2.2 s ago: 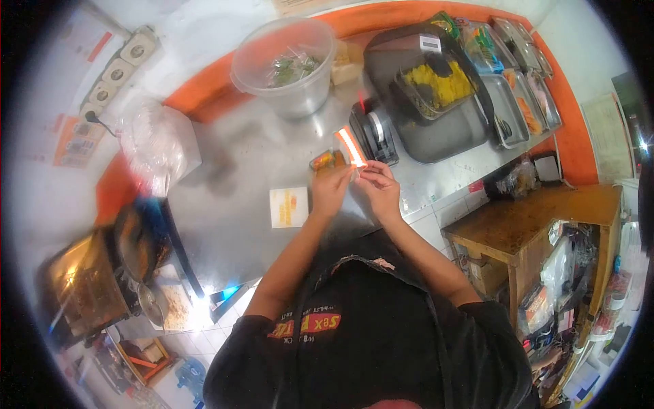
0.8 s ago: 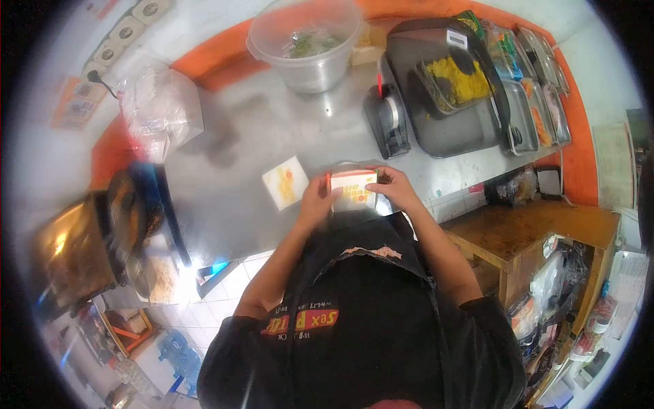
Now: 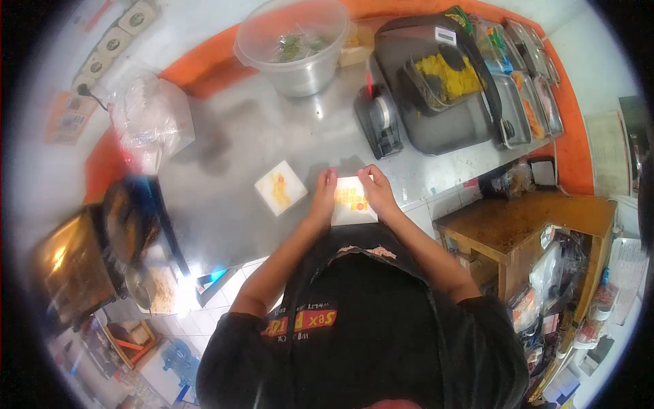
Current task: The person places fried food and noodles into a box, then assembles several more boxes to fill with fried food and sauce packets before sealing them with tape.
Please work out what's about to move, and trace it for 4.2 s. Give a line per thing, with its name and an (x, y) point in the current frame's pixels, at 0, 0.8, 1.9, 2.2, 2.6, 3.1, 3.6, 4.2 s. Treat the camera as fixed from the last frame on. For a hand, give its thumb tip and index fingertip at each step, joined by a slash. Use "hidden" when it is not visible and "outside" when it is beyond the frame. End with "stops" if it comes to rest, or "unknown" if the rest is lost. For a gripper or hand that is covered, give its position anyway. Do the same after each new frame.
small white burger box with yellow print: (353, 199) (341, 196) (316, 210) (344, 174) (346, 173) (346, 173) (346, 173) (340, 188)
small white burger box with yellow print: (281, 188) (281, 188) (281, 188) (283, 188) (284, 195) (277, 189) (296, 188) (320, 175)
left hand: (333, 175)/(335, 172) (322, 172)/(328, 177) (311, 174)/(313, 173) (281, 199)/(265, 178) (283, 201)/(268, 188) (274, 189)/(278, 182) (289, 174)/(301, 167) (334, 176)/(318, 171)
right hand: (359, 175)/(358, 177) (395, 157)/(397, 158) (335, 199)/(338, 188) (366, 179)/(371, 176) (392, 130)/(399, 127) (391, 166)/(392, 166) (309, 176)/(322, 168) (356, 168)/(362, 161)

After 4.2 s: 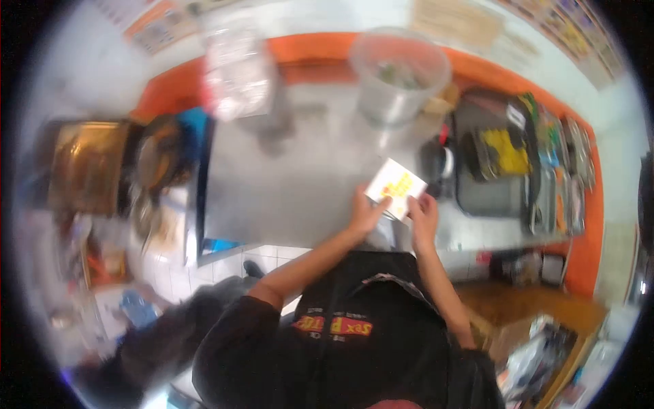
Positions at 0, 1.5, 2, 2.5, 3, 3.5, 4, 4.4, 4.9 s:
small white burger box with yellow print: (396, 208) hidden (514, 346) hidden hidden hidden hidden hidden hidden
small white burger box with yellow print: (394, 187) hidden (523, 350) hidden hidden hidden hidden hidden hidden
left hand: (388, 199)/(375, 189) (394, 296)/(392, 286) (377, 301)/(374, 292) (340, 341)/(339, 332) (346, 372)/(347, 372) (316, 354)/(320, 353) (212, 342)/(214, 341) (88, 282)/(88, 279) (41, 257)/(35, 256)
right hand: (410, 199)/(415, 196) (485, 286)/(479, 281) (515, 351)/(509, 350) (467, 287)/(464, 286) (367, 266)/(365, 267) (239, 289)/(241, 286) (158, 287)/(161, 285) (112, 255)/(113, 252) (93, 233)/(94, 231)

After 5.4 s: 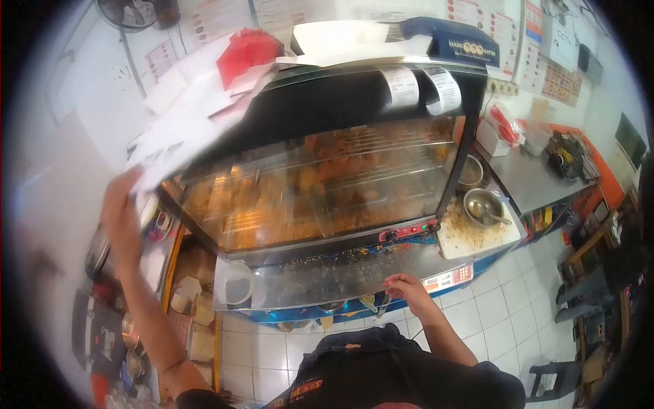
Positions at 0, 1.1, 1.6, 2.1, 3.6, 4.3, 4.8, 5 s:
pile of flat white carton blanks: (189, 128) (200, 110) (190, 119) (190, 119) (190, 119) hidden hidden hidden
stack of unfolded red and white food boxes: (174, 87) (174, 87) (174, 87) (180, 94) (289, 332) (493, 379) (512, 338) (519, 328)
round metal mesh strainer: (470, 171) (470, 171) (470, 171) (470, 171) (470, 171) (470, 171) (455, 175) (456, 174)
left hand: (129, 193)/(137, 173) (144, 174)/(152, 149) (107, 141)/(109, 133) (162, 101)/(163, 106) (294, 315)/(311, 313) (476, 186)/(476, 187) (484, 187)/(483, 187) (488, 181)/(488, 181)
right hand: (392, 282)/(388, 280) (383, 311)/(380, 309) (399, 286)/(396, 283) (353, 299)/(355, 295) (320, 349)/(346, 318) (497, 404)/outside (523, 358)/(524, 365) (531, 345)/(533, 353)

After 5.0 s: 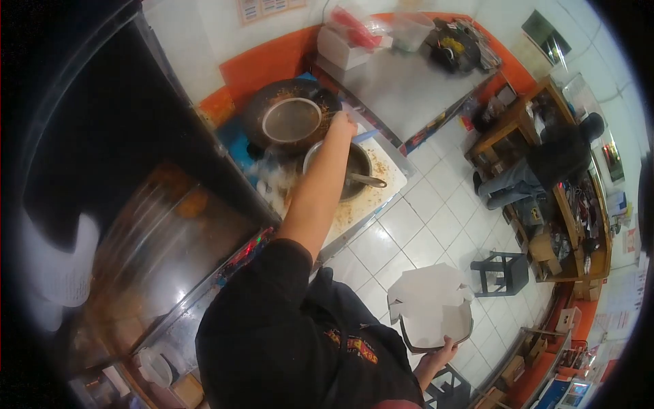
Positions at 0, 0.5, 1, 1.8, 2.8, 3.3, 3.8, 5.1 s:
stack of unfolded red and white food boxes: (431, 306) (429, 297) (429, 298) (425, 292) (317, 337) outside (189, 407) outside
round metal mesh strainer: (291, 120) (290, 120) (316, 121) (337, 172) outside outside outside hidden
stainless steel bowl: (349, 170) (349, 170) (349, 170) (338, 174) outside outside outside hidden
metal serving spoon: (366, 180) (366, 180) (366, 180) (373, 181) outside outside hidden hidden
left hand: (343, 112)/(343, 113) (345, 110)/(347, 112) (356, 157)/(359, 156) (334, 191)/(334, 193) outside outside outside outside
right hand: (448, 337)/(455, 334) (449, 322)/(455, 320) (448, 321)/(454, 319) (447, 313)/(454, 308) (365, 352)/(359, 342) outside outside/(195, 408) outside

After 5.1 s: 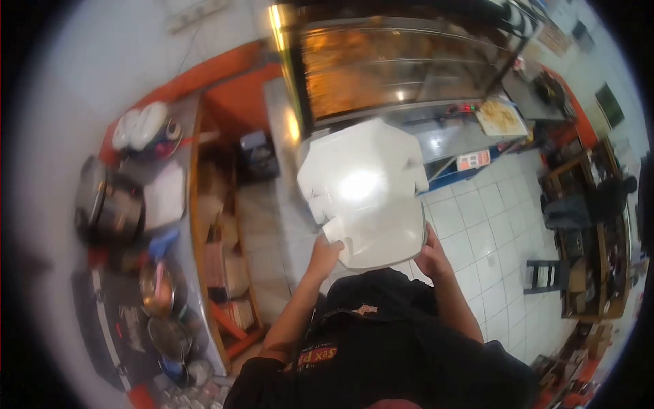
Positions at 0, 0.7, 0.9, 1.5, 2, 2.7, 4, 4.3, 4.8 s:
stack of unfolded red and white food boxes: (365, 194) (428, 150) (437, 151) (476, 136) (505, 116) stops
red and white food box with green flap: hidden hidden hidden (535, 119) (506, 148) (501, 147) (510, 144) (510, 140) (492, 149)
left hand: (340, 244)/(345, 233) (450, 179)/(447, 177) (454, 181)/(452, 180) (518, 128)/(515, 127) (503, 158)/(501, 161) (514, 157)/(511, 159) (508, 119)/(503, 116) (513, 118)/(507, 111) (492, 130)/(488, 120)
right hand: (423, 248)/(418, 217) (450, 170)/(439, 170) (456, 174)/(446, 174) (515, 154)/(510, 148) (516, 137)/(513, 137) (518, 152)/(516, 149) (531, 134)/(533, 127) (528, 134)/(530, 132) (500, 137)/(502, 131)

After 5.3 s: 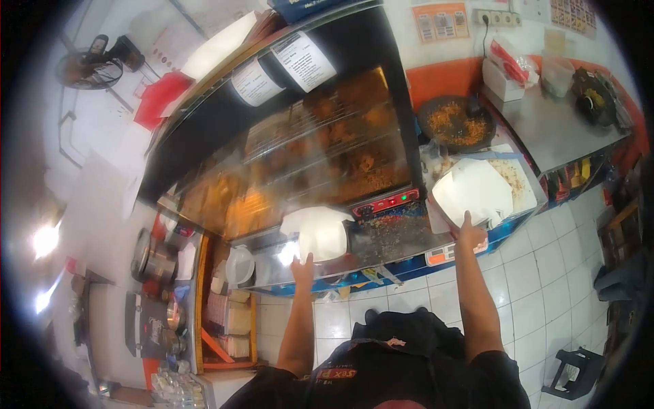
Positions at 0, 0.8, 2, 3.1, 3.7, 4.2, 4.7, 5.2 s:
stack of unfolded red and white food boxes: (472, 194) (485, 209) (471, 190) (471, 190) (471, 190) (471, 190) (471, 190) (474, 196)
red and white food box with green flap: hidden hidden (443, 270) (338, 319) (292, 398) (282, 384) (383, 287) (373, 226)
left hand: (309, 258)/(299, 255) (475, 256)/(484, 248) (395, 292)/(401, 290) (316, 336)/(316, 325) (282, 384)/(286, 376) (286, 382)/(289, 373) (352, 275)/(348, 270) (451, 235)/(448, 223)
right hand: (469, 212)/(475, 227) (486, 248)/(486, 236) (420, 281)/(429, 264) (349, 337)/(329, 324) outside/(291, 406) (302, 392)/(305, 390) (422, 260)/(424, 258) (477, 221)/(474, 223)

